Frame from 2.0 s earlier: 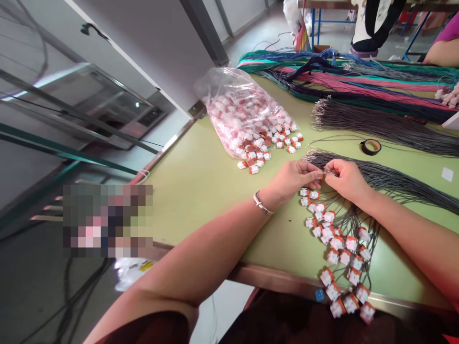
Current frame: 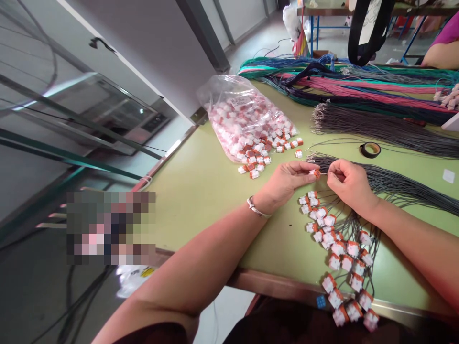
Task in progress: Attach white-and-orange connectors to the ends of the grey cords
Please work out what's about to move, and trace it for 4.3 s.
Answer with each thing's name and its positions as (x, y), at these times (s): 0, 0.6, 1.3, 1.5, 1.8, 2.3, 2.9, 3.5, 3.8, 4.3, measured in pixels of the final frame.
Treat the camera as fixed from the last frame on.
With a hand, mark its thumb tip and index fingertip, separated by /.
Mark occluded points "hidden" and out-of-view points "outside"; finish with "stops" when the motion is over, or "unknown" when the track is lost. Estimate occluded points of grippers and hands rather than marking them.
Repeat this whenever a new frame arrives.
white-and-orange connector: (298, 154) (298, 154) (298, 154) (298, 154) (298, 154) (298, 154) (315, 178) (309, 173) (311, 174) (316, 176)
thin grey cord: hidden hidden hidden hidden hidden hidden (334, 159) (321, 173) (322, 173) (325, 174)
left hand: (318, 178)/(319, 170) (322, 178)/(321, 171) (325, 181)/(325, 174) (324, 183)/(327, 177) (302, 180)/(310, 183) (300, 155)/(302, 151) (317, 184)/(326, 180) (313, 179)/(314, 162) (317, 181)/(317, 170) (318, 175)/(319, 173)
right hand: (330, 176)/(331, 177) (327, 180)/(328, 180) (326, 180)/(326, 181) (326, 179)/(327, 181) (325, 169)/(322, 172) (321, 173)/(319, 178) (329, 160)/(329, 170) (322, 174)/(319, 175) (324, 176)/(323, 184) (327, 178)/(327, 188)

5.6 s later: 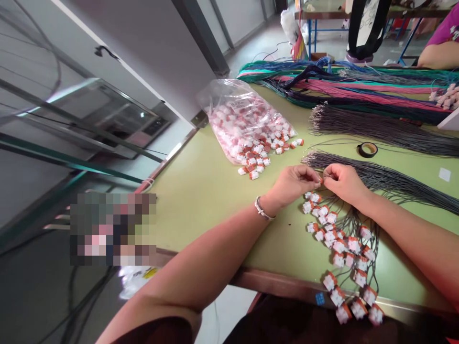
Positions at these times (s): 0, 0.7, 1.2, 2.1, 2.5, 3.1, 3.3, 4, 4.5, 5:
white-and-orange connector: (317, 182) (305, 189) stops
white-and-orange connector: hidden (282, 148) (313, 172) (318, 178) (316, 176) stops
left hand: (321, 186)/(317, 184) (283, 154)/(288, 154) (315, 173)/(315, 168) (323, 179)/(323, 173) stops
right hand: (324, 179)/(325, 181) (329, 177)/(323, 168) (328, 177)/(328, 179) (324, 180)/(323, 183) stops

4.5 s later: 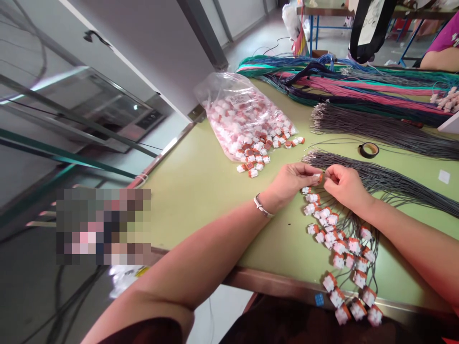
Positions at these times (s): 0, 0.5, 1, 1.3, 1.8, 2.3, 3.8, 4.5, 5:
white-and-orange connector: (318, 177) (316, 175) (319, 178) (316, 186) (299, 190) hidden hidden hidden hidden
white-and-orange connector: hidden hidden hidden hidden hidden hidden (300, 173) (307, 175) (310, 177)
thin grey cord: (325, 173) (324, 173) (325, 174) (325, 182) hidden hidden hidden hidden hidden
left hand: (324, 180)/(323, 174) (323, 178)/(320, 174) (326, 181)/(325, 176) (323, 192)/(322, 188) (304, 169)/(311, 169) (307, 180)/(306, 176) (302, 165)/(301, 168) (304, 173)/(307, 170) (315, 175)/(310, 172)
right hand: (326, 181)/(326, 182) (327, 181)/(328, 183) (324, 181)/(326, 184) (327, 185)/(327, 187) (316, 180)/(318, 175) (315, 181)/(317, 182) (319, 172)/(322, 176) (322, 175)/(320, 177) (322, 176)/(318, 177)

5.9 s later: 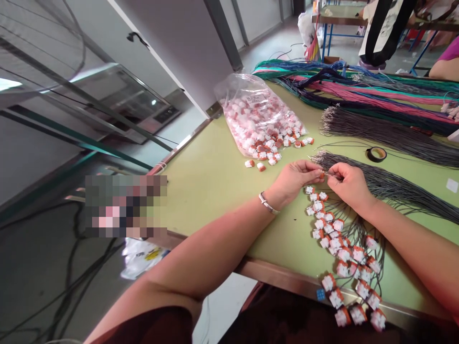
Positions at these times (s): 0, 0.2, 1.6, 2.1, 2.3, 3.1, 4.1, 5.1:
white-and-orange connector: hidden hidden (314, 174) (316, 172) (317, 173) (323, 178) hidden hidden
white-and-orange connector: hidden hidden (286, 152) (286, 152) (286, 152) (286, 152) (286, 152) (318, 173)
left hand: (324, 173)/(321, 171) (327, 175)/(323, 173) (320, 175)/(318, 168) (319, 173)/(319, 167) (320, 175)/(319, 170) (328, 181)/(328, 177) (314, 180)/(317, 181) (317, 166)/(319, 167)

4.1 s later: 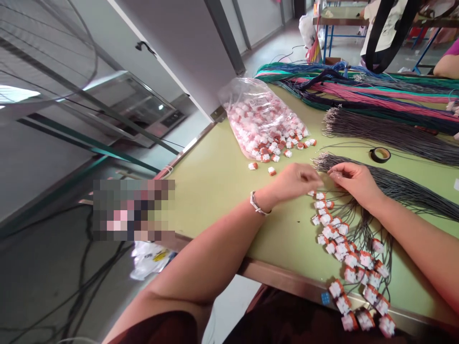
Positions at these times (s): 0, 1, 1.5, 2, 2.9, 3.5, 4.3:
white-and-orange connector: (288, 154) (322, 174) (324, 174) (330, 179) (327, 192) hidden hidden
white-and-orange connector: (272, 171) (272, 171) (272, 171) (272, 171) (272, 171) (279, 167) (320, 176)
left hand: (317, 182)/(320, 182) (320, 168)/(322, 168) (324, 173)/(322, 170) (333, 185)/(327, 182) (331, 195)/(330, 193) (280, 172)/(282, 175) (321, 173)/(322, 173)
right hand: (330, 176)/(329, 175) (334, 176)/(335, 178) (334, 178)/(335, 181) (334, 179)/(334, 183) (331, 177)/(333, 179) (330, 178)/(331, 181) (333, 181)/(332, 185)

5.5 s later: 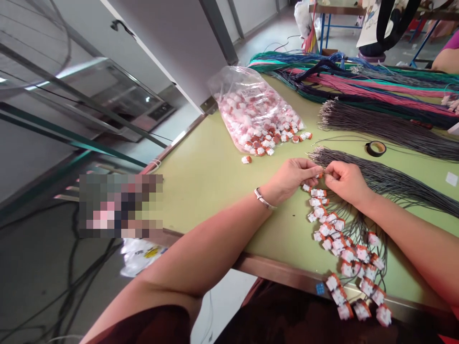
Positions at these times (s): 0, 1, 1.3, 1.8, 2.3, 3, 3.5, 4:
white-and-orange connector: (246, 160) (246, 160) (246, 160) (246, 160) (252, 163) (320, 166) stops
left hand: (324, 169)/(319, 174) (324, 167)/(318, 171) (331, 171)/(322, 175) (301, 187)/(302, 188) (257, 168)/(258, 168) (323, 169)/(325, 166) (322, 163)/(324, 166) (321, 160)/(320, 168)
right hand: (327, 177)/(327, 180) (329, 176)/(328, 176) (326, 177)/(326, 177) (327, 171)/(326, 167) (327, 171)/(329, 170) (333, 170)/(334, 172) (333, 174)/(334, 174) (333, 175)/(333, 175)

